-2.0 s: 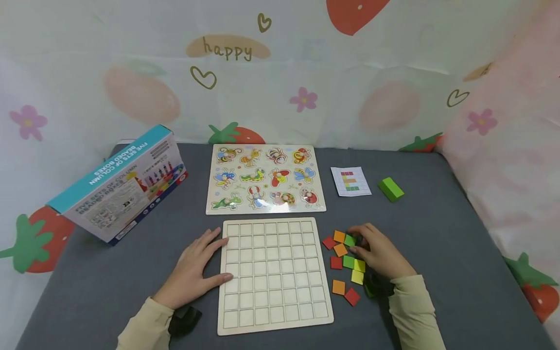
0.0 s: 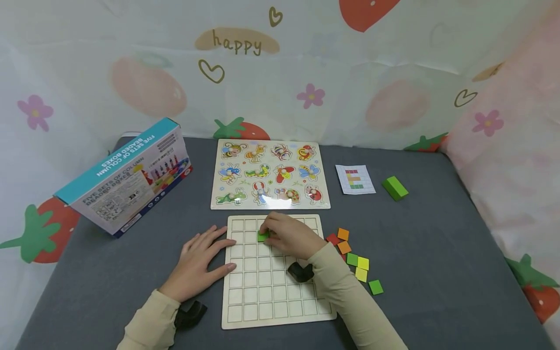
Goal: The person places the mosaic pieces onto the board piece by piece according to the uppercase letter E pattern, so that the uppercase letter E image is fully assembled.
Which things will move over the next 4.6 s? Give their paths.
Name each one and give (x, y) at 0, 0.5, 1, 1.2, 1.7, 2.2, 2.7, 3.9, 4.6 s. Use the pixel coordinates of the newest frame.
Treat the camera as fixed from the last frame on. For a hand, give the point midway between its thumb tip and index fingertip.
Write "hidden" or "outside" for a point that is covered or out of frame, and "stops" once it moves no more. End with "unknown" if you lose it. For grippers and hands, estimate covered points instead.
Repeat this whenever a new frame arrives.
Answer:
yellow square tile: (363, 263) (363, 263) (364, 263) (364, 262) (363, 255) (362, 251) (332, 235) (276, 235) (276, 236)
right hand: (261, 235) (264, 234) (330, 239) (352, 253) (351, 252) (353, 248) (327, 234) (274, 233) (283, 225)

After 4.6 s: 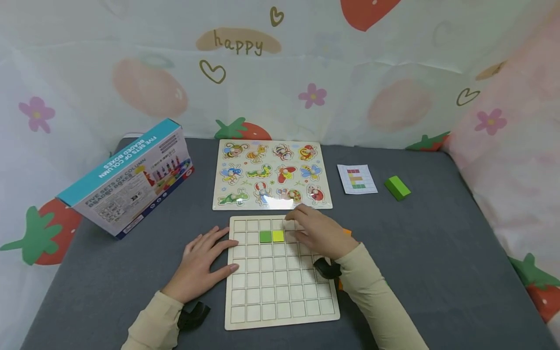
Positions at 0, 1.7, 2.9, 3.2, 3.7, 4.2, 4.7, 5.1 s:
green square tile: hidden (369, 269) (298, 236) (292, 236) stops
right hand: (285, 225) (358, 265) (298, 237) (290, 237) (288, 234) (289, 235) (330, 228) (338, 230)

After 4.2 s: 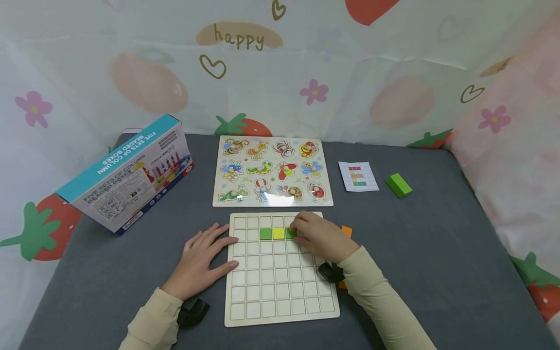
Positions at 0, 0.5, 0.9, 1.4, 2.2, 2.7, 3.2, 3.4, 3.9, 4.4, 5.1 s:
orange square tile: (347, 231) (347, 231) (346, 230) (345, 226) (307, 232) (275, 242) (267, 247) stops
right hand: (289, 233) (331, 225) (339, 228) (337, 227) (304, 233) (276, 242) (267, 246) (266, 245) (266, 244) (305, 240) (348, 269)

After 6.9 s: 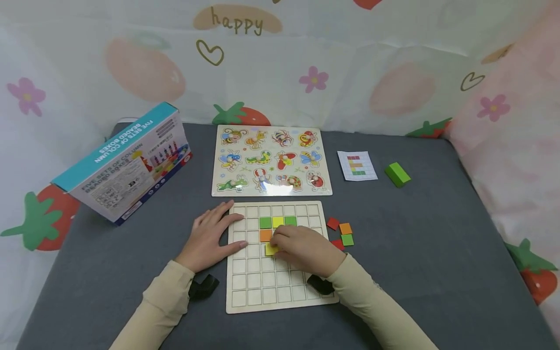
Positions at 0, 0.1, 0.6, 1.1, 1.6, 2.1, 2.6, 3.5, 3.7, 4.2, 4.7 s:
red square tile: (333, 224) (333, 224) (333, 224) (333, 224) (333, 224) (333, 222) (333, 219) (286, 244) (284, 246) (279, 249) (279, 249)
right hand: (271, 247) (268, 248) (266, 248) (268, 244) (316, 223) (323, 220) (325, 220) (285, 242) (283, 244) (278, 246) (277, 246)

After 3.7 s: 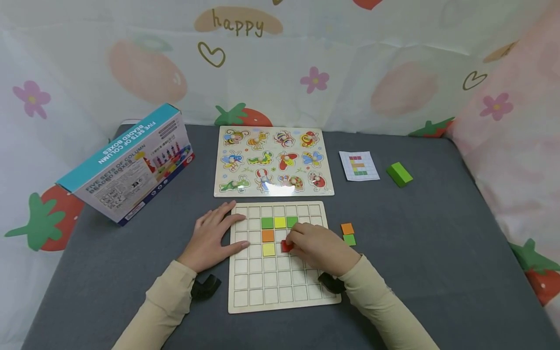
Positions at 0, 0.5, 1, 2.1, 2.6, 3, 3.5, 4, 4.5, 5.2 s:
orange square tile: (347, 228) (347, 228) (347, 228) (347, 228) (346, 222) (337, 223) (308, 241) (295, 248) stops
right hand: (285, 244) (280, 246) (279, 247) (340, 227) (338, 222) (330, 223) (306, 240) (294, 245) (292, 246) (314, 245)

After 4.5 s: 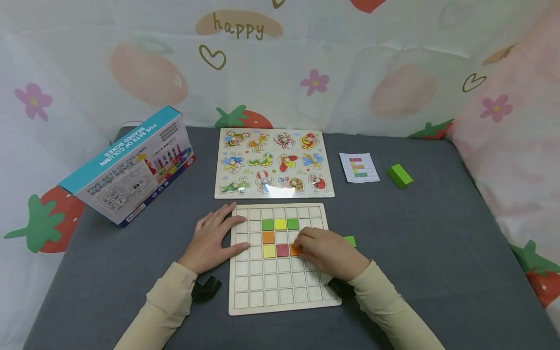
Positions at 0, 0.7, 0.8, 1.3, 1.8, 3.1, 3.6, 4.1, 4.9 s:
red square tile: (360, 280) (360, 280) (360, 280) (359, 278) (353, 260) (337, 253) (290, 262) (272, 265) (269, 265)
orange square tile: (346, 272) (346, 272) (346, 272) (346, 272) (341, 259) hidden (339, 251) stops
right hand: (292, 248) (314, 247) (326, 249) (343, 271) (336, 257) (332, 256) (290, 263) (271, 263) (268, 264)

